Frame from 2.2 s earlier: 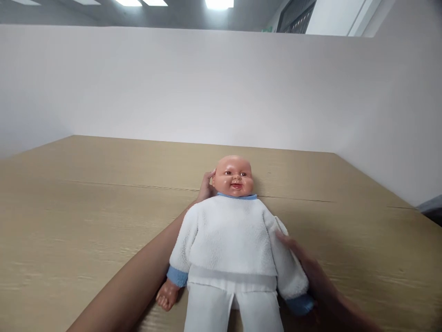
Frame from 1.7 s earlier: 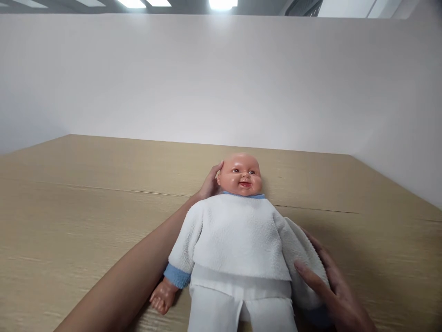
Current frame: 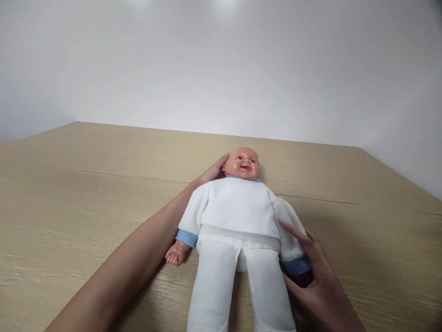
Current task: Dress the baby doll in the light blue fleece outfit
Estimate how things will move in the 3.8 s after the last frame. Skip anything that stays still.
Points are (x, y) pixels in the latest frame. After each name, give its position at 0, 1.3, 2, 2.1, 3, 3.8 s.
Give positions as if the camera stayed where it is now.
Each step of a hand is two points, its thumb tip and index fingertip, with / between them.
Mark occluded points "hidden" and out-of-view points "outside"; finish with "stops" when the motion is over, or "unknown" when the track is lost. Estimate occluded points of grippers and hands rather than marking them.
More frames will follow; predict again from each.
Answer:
baby doll in white top: (239, 229) (243, 238) (243, 292) stops
left hand: (230, 154)/(247, 164) (208, 161)/(215, 158) outside/(135, 321) outside unknown

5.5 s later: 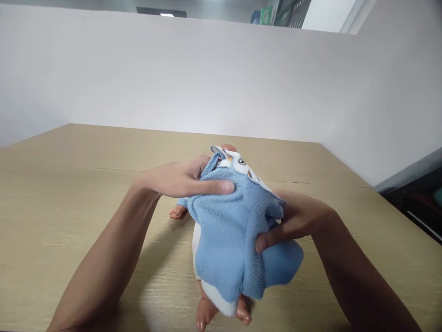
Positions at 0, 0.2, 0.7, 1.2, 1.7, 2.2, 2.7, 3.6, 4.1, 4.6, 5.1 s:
baby doll in white top: (214, 212) (214, 212) (214, 212) (214, 212) (214, 212) (214, 212) (214, 212) (223, 198) (227, 194) stops
light blue fleece overalls: (240, 229) (249, 231) (248, 219) (249, 235) (238, 328) (223, 280) (215, 303) (219, 252) (229, 250) (237, 258) (241, 252)
left hand: (226, 202)/(229, 192) (202, 235)/(215, 206) (208, 232)/(224, 195) unknown
right hand: (262, 253)/(244, 234) (262, 222)/(242, 201) (282, 248)/(243, 216) (294, 298)/(236, 231) (244, 311)/(243, 307) (226, 273)/(218, 258) (225, 293)/(220, 282) (228, 262)/(221, 235) (247, 227)/(234, 217) (253, 241)/(251, 218) (262, 230)/(249, 222)

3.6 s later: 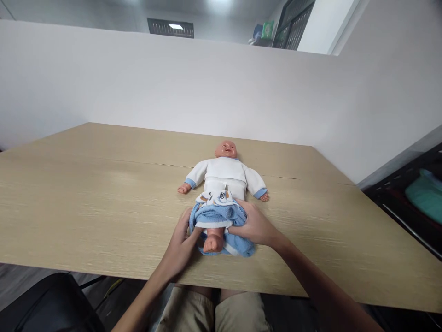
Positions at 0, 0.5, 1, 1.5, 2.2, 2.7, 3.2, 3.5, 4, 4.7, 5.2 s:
light blue fleece overalls: (221, 219) (228, 220) (234, 223) (237, 219) (240, 220) (241, 224) (243, 220) (243, 219) (242, 221) (241, 218) (240, 217)
left hand: (205, 219)/(206, 208) (204, 221)/(206, 200) (238, 209)/(236, 206) (245, 208)/(249, 203) (230, 223)/(239, 217) (237, 214)/(248, 211) (235, 211)/(241, 209) (230, 213)/(236, 209) (234, 209)/(237, 210) (233, 220)/(246, 215) (240, 216)/(245, 215)
right hand: (228, 228)/(223, 210) (243, 204)/(233, 199) (247, 213)/(247, 200) (254, 205)/(245, 202) (257, 200)/(245, 196) (257, 232)/(247, 229) (255, 204)/(243, 206) (263, 202)/(252, 204) (264, 223)/(251, 225) (270, 225)/(255, 226) (258, 221)/(247, 206)

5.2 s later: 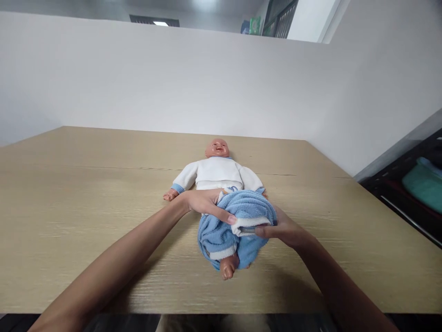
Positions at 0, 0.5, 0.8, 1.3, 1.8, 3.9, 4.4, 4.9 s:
baby doll in white top: (218, 182) (218, 182) (218, 182) (218, 182) (219, 182) (215, 189) stops
light blue fleece overalls: (234, 225) (235, 245) (232, 254) (231, 260) (231, 263) (216, 221) (214, 209) (214, 208)
left hand: (234, 226)/(240, 222) (236, 252)/(244, 246) (227, 269)/(241, 254) (234, 248)/(237, 225) (232, 259)/(240, 225) (193, 204)/(197, 204) (196, 181)/(196, 186) (195, 181)/(193, 187)
right hand: (255, 229)/(243, 210) (248, 240)/(244, 236) (248, 246)/(243, 238) (247, 255)/(245, 245) (255, 265)/(250, 255) (240, 198)/(240, 202) (240, 183)/(237, 188) (233, 180)/(232, 183)

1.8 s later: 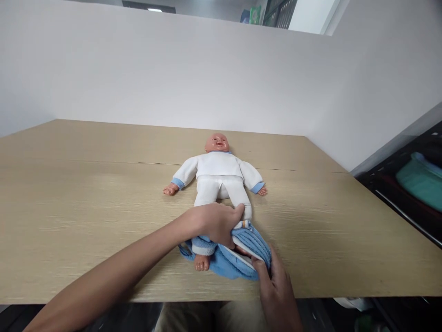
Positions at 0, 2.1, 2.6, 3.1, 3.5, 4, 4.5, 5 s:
baby doll in white top: (220, 177) (216, 183) (217, 186) stops
light blue fleece overalls: (233, 255) (218, 214) (216, 203) (215, 203) (214, 207) (215, 208) (214, 206) (213, 201)
left hand: (234, 251)/(241, 218) (195, 198)/(198, 198) (198, 176)/(198, 181) (197, 176)/(194, 182) (189, 179)/(198, 175) (190, 185)/(191, 184) (194, 179)/(199, 175) (193, 170)/(196, 174)
right hand: (256, 256)/(251, 247) (241, 192)/(241, 196) (241, 178)/(238, 182) (234, 175)/(233, 178) (239, 179)/(232, 175) (235, 185)/(229, 187) (239, 177)/(235, 173) (238, 175)/(236, 180)

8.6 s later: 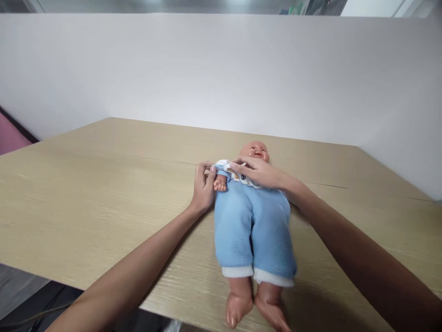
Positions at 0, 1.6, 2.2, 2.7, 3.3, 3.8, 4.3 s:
right hand: (232, 170)/(228, 169) (252, 164)/(248, 166) (254, 162)/(251, 164) (252, 159)/(253, 162) (253, 169)/(258, 170) (307, 211)/(310, 197) (308, 186)/(315, 177)

